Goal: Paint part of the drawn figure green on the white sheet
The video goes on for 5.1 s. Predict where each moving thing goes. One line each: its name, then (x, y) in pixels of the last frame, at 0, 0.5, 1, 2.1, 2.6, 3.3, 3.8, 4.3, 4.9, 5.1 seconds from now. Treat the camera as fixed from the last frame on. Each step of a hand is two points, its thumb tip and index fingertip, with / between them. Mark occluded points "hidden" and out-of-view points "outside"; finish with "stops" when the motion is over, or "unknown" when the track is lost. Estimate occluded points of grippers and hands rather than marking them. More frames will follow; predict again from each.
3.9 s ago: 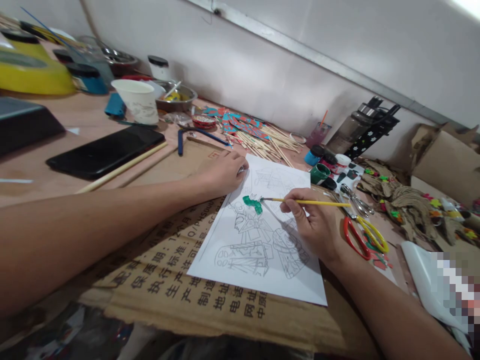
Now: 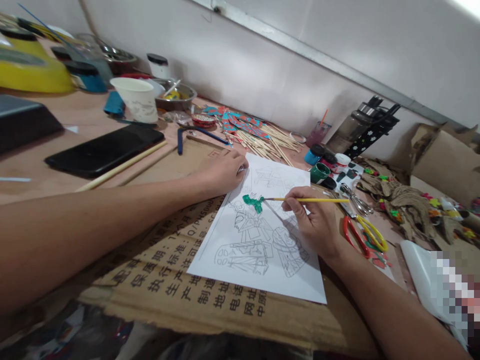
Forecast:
yellow-handled paintbrush: (305, 200) (306, 200) (306, 200) (293, 199) (295, 199) (296, 200) (299, 202) (299, 202) (297, 200) (296, 199)
right hand: (289, 200)/(286, 208) (290, 199)/(286, 207) (289, 200)/(286, 207) (278, 200)/(274, 204) stops

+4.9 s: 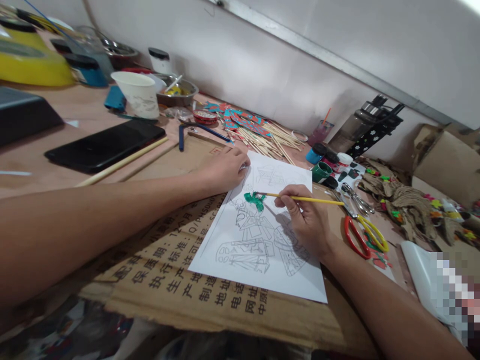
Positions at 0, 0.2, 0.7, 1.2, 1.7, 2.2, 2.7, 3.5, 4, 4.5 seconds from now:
yellow-handled paintbrush: (299, 199) (298, 198) (297, 198) (299, 199) (311, 198) (302, 201) (308, 197) (323, 193) (320, 200) (315, 194)
white sheet with drawn figure: (264, 222) (264, 222) (264, 222) (264, 222) (264, 222) (264, 222) (265, 224) (266, 219) (265, 213) (266, 205)
right hand: (283, 198)/(280, 202) (282, 198)/(278, 202) (281, 198)/(277, 204) (281, 200)/(278, 205) (293, 195)/(287, 202) (285, 201)/(281, 205) (291, 196)/(287, 200) (308, 193)/(302, 196) (300, 196)/(297, 198) (289, 188)/(286, 192)

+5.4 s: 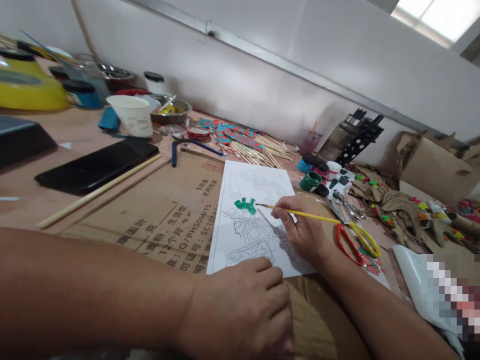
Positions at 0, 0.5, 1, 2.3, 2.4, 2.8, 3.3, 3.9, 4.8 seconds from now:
left hand: (295, 349)/(276, 329) (273, 343)/(271, 330) (269, 341)/(271, 328) stops
right hand: (278, 210)/(275, 217) (271, 213)/(268, 219) (272, 213)/(269, 221) (271, 217)/(270, 226) (272, 216)/(270, 226) stops

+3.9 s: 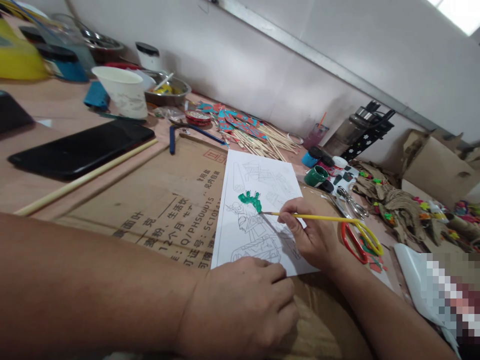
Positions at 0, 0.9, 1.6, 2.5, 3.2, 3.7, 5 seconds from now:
yellow-handled paintbrush: (310, 217) (310, 215) (312, 214) (304, 212) (302, 212) (301, 210) (298, 195)
right hand: (283, 214)/(280, 223) (284, 213)/(282, 222) (286, 210)/(283, 218) (279, 208)/(275, 213) (274, 207)/(271, 212) (275, 205)/(272, 211) (276, 193)/(278, 201)

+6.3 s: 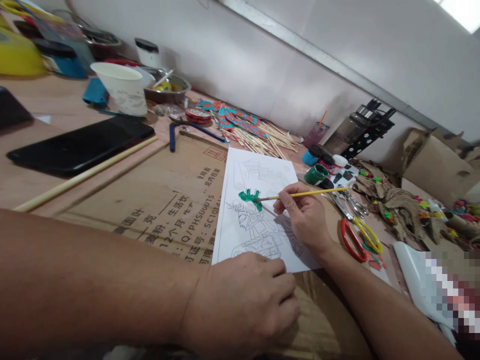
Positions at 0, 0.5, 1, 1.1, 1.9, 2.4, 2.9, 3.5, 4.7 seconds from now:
yellow-handled paintbrush: (301, 195) (305, 193) (305, 194) (308, 194) (313, 198) (314, 201) (315, 204) (310, 209) (327, 209)
left hand: (272, 337)/(278, 319) (271, 338)/(279, 317) (269, 337)/(279, 317) (270, 335)/(278, 316) (276, 332)/(280, 317) (276, 331)/(279, 315) (273, 334)/(278, 316) (279, 330)/(278, 317) (272, 332)/(282, 310)
right hand: (280, 193)/(281, 201) (282, 192)/(283, 200) (285, 191)/(286, 191) (288, 191)/(287, 192) (290, 197)/(289, 199) (289, 198)/(287, 203) (289, 202)/(284, 209) (284, 207)/(279, 212) (296, 202)/(290, 207)

